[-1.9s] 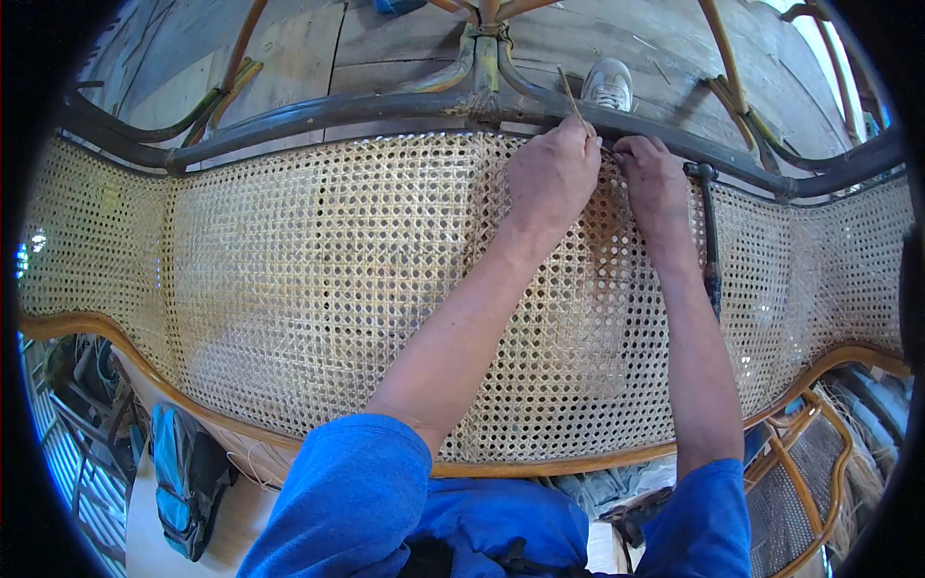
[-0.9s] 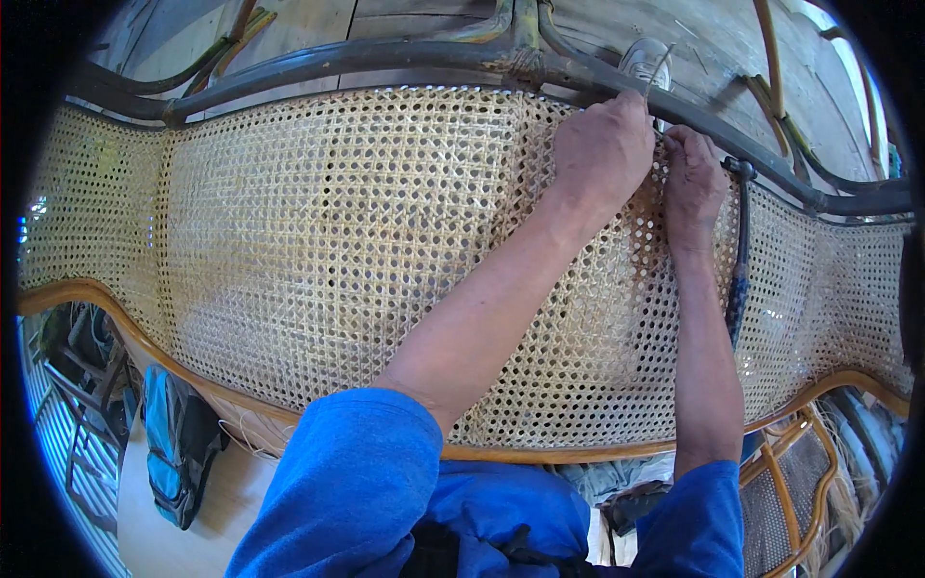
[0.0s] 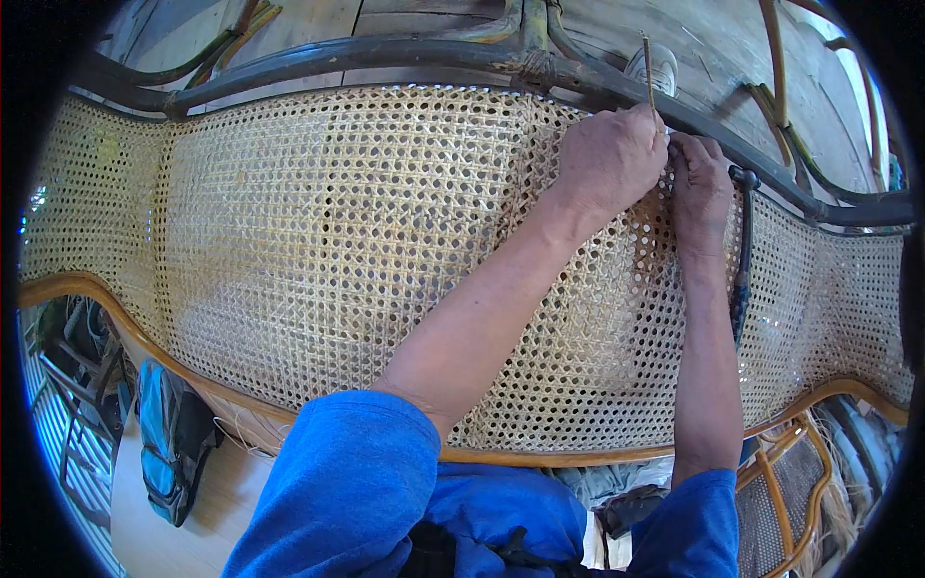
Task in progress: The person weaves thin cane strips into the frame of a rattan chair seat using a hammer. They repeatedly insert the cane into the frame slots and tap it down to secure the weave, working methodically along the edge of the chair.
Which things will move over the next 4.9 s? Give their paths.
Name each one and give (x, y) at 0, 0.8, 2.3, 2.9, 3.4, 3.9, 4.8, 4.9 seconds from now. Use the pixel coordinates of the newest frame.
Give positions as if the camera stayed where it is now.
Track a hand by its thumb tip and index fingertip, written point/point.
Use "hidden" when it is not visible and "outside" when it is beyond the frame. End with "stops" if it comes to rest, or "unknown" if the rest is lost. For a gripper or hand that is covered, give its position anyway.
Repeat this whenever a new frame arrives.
hammer with blue grip: (744, 266) (744, 266) (755, 275) (709, 262) (706, 240) (704, 242) (730, 266) (720, 265)
thin cane strip: (652, 95) (653, 101) (634, 99) (649, 110) (652, 106) (649, 100) (600, 108) (600, 108)
left hand: (657, 134)/(649, 131) (661, 135)/(653, 132) (646, 122)/(627, 125) (645, 132)/(625, 128) (652, 132)/(631, 132) (648, 129)/(629, 129) (590, 180)/(602, 215) (539, 211)/(573, 254)
right hand: (676, 153)/(671, 133) (675, 151)/(670, 136) (741, 276)/(753, 250) (695, 261)/(700, 264) (702, 235)/(709, 239) (698, 236)/(706, 253) (723, 266)/(735, 261) (726, 289)/(736, 275)

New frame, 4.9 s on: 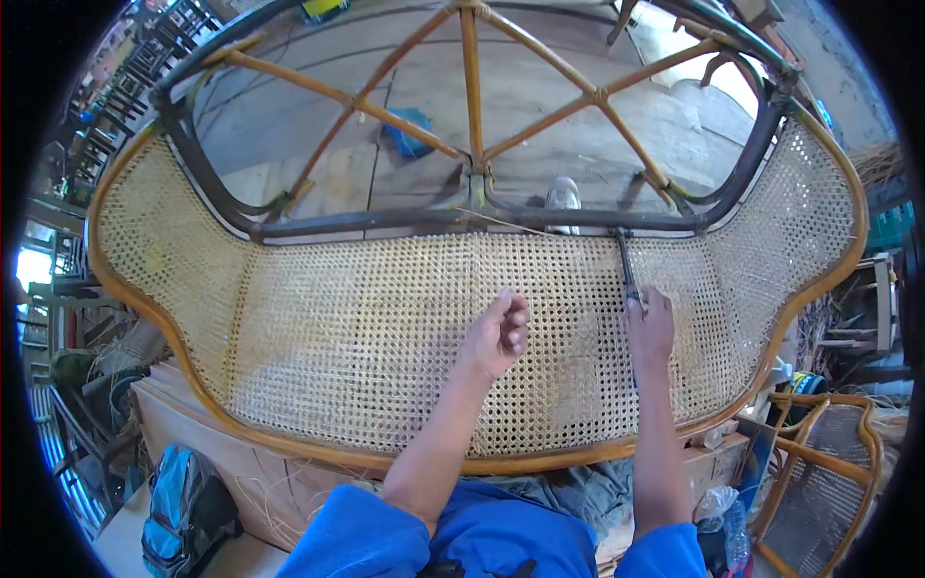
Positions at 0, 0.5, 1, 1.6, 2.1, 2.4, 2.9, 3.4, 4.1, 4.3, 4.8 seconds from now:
thin cane strip: (506, 223) (506, 223) (506, 223) (506, 223) (506, 223) (506, 223) (512, 223) (521, 222) (521, 222) (518, 220) (525, 223)
left hand: (497, 288)/(521, 308) (508, 289)/(578, 303) (515, 302)/(585, 315) (521, 304)/(585, 315) (585, 335)/(593, 352) (579, 336)/(579, 352) (513, 216)/(506, 219) (526, 222)/(518, 227) (527, 222)/(520, 226) (535, 227)/(529, 227) (548, 232)/(542, 231)
right hand: (635, 302)/(641, 291) (589, 356)/(590, 344) (586, 363)/(589, 351) (576, 355)/(579, 340) (605, 339)/(600, 332) (591, 344)/(587, 340) (582, 252)/(583, 245) (574, 236)/(573, 229) stops

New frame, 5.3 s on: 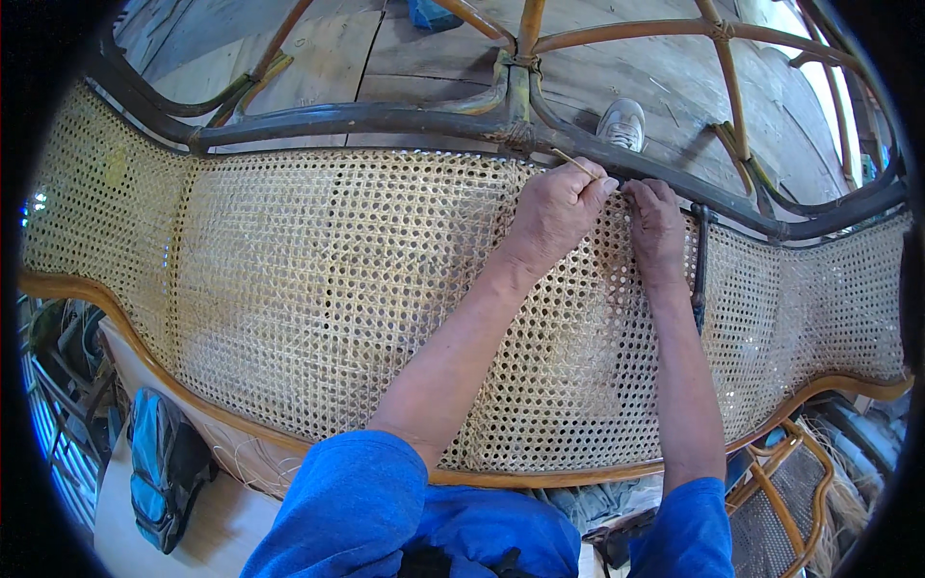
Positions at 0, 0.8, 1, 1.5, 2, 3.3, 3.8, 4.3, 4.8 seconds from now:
hammer with blue grip: (699, 289) (698, 307) (684, 305) (653, 289) (655, 289) (638, 294) (649, 296) (641, 295) (674, 309)
thin cane strip: (585, 171) (573, 154) (574, 151) (581, 150) (585, 150) (586, 156) (585, 153) (581, 153) (589, 166)
left hand: (611, 185)/(601, 177) (592, 169)/(579, 170) (591, 169)/(579, 169) (594, 173)/(580, 171) (597, 177)/(584, 170) (590, 181)/(580, 176) (593, 179)/(583, 170) (594, 179)/(583, 173) (597, 171)/(573, 170)
right hand: (635, 200)/(628, 185) (687, 307)/(705, 290) (684, 305)/(671, 302) (648, 288)/(645, 302) (648, 283)/(643, 302) (626, 288)/(633, 304) (635, 291)/(638, 305) (629, 289)/(634, 308) (666, 303)/(681, 301)

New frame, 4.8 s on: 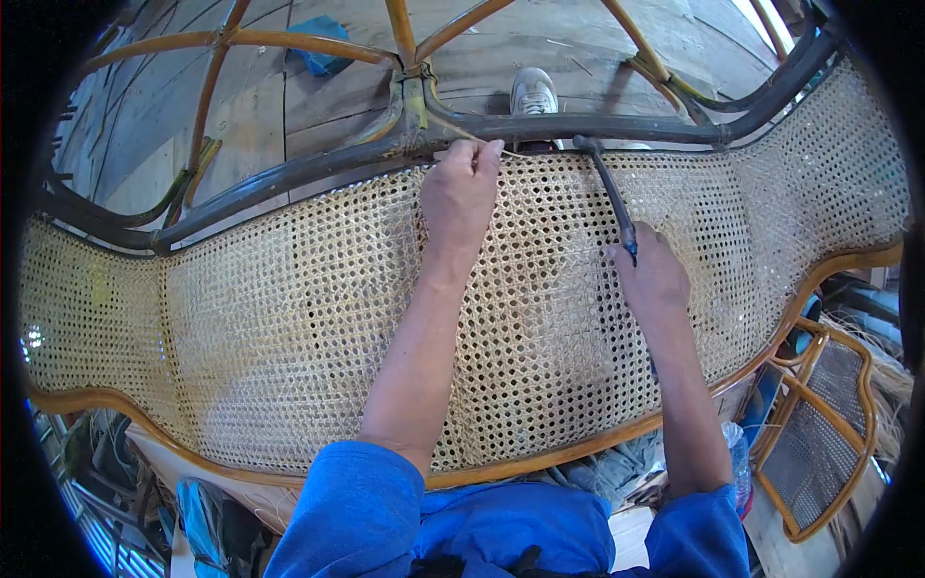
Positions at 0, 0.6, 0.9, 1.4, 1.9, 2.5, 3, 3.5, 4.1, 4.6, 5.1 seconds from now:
hammer with blue grip: (632, 250) (624, 223) (624, 223) (624, 223) (624, 223) (624, 223) (624, 223) (624, 223) (624, 223) (624, 223) (623, 248)
thin cane strip: (488, 144) (446, 148) (446, 148) (446, 148) (446, 148) (460, 146) (453, 140) (453, 150) (453, 153) (454, 151) (464, 148)
left hand: (501, 146)/(483, 154) (449, 162)/(538, 147) (451, 158)/(538, 146) (559, 174)/(566, 188) (563, 183)/(560, 191) (476, 144)/(482, 148) (472, 139)/(484, 139) (492, 151)/(505, 157) (498, 154)/(510, 160) (484, 151)/(484, 148) (494, 153)/(487, 146)
right hand: (620, 247)/(638, 239) (573, 206)/(574, 179) (555, 188)/(558, 158) (575, 168)/(575, 159) (575, 184)/(571, 182) (543, 154)/(539, 144) (539, 155)/(534, 145) (536, 151)/(534, 138) (543, 161)/(531, 151) (553, 160)/(543, 134) (616, 258)/(631, 232)

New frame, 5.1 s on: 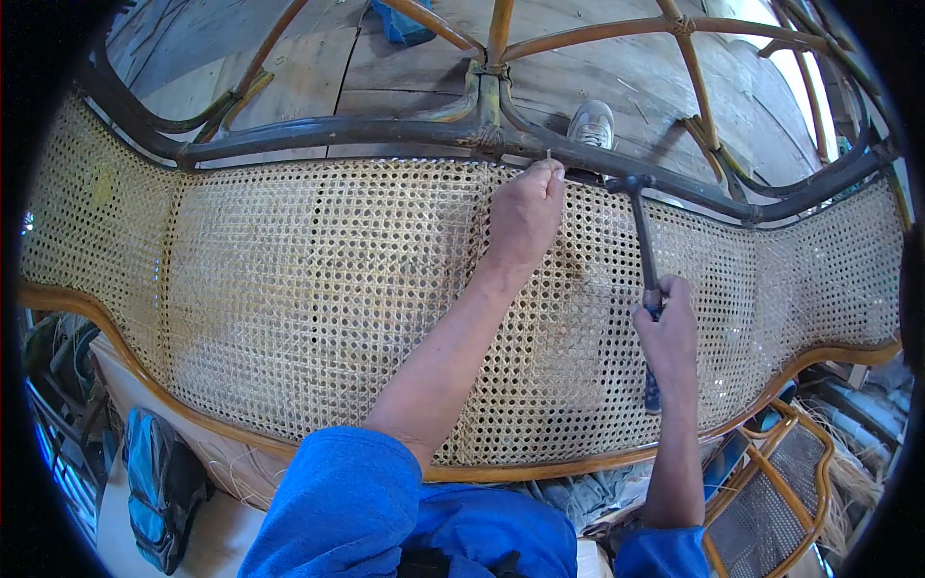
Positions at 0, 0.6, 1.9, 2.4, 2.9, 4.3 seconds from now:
hammer with blue grip: (652, 293) (631, 272) (667, 282) stops
thin cane strip: (549, 162) (561, 166) (527, 158) (527, 158) (527, 158) (534, 162)
left hand: (560, 173)/(554, 164) (566, 176)/(561, 170) (492, 150)/(593, 161) (496, 149)/(594, 165) (515, 153)/(606, 178) (537, 173)/(528, 179)
right hand: (639, 300)/(657, 281) (618, 273)/(633, 279) (597, 222)/(603, 208) (555, 234)/(557, 205) (561, 224)/(557, 210) (604, 183)/(602, 179)

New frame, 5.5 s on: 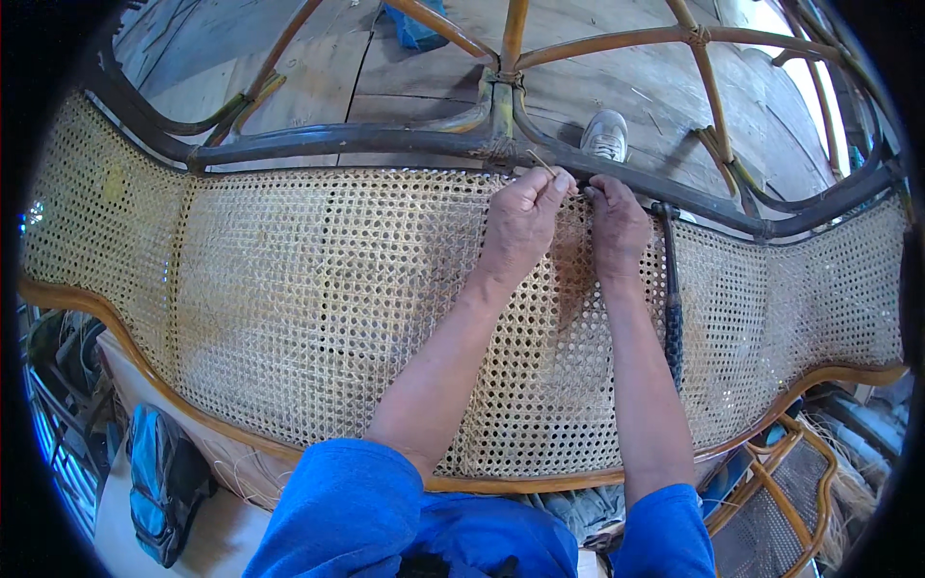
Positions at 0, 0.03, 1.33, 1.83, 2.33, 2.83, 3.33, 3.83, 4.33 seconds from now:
hammer with blue grip: (673, 296) (673, 296) (673, 296) (665, 301) (627, 294) (616, 288) (612, 288) (640, 293) (617, 294)
left hand: (565, 178)/(570, 185) (567, 180)/(571, 186) (559, 181)/(555, 173) (565, 179)/(548, 176) (562, 173)/(544, 176) (568, 175)/(548, 177) (564, 179)/(548, 179) (568, 180)/(552, 178) (571, 180)/(555, 181)
right hand: (593, 188)/(594, 181) (594, 188)/(594, 180) (615, 207)/(615, 179) (657, 295)/(646, 301) (616, 285)/(619, 294) (607, 282)/(613, 293) (603, 280)/(609, 292) (627, 289)/(633, 287) (605, 290)/(618, 294)

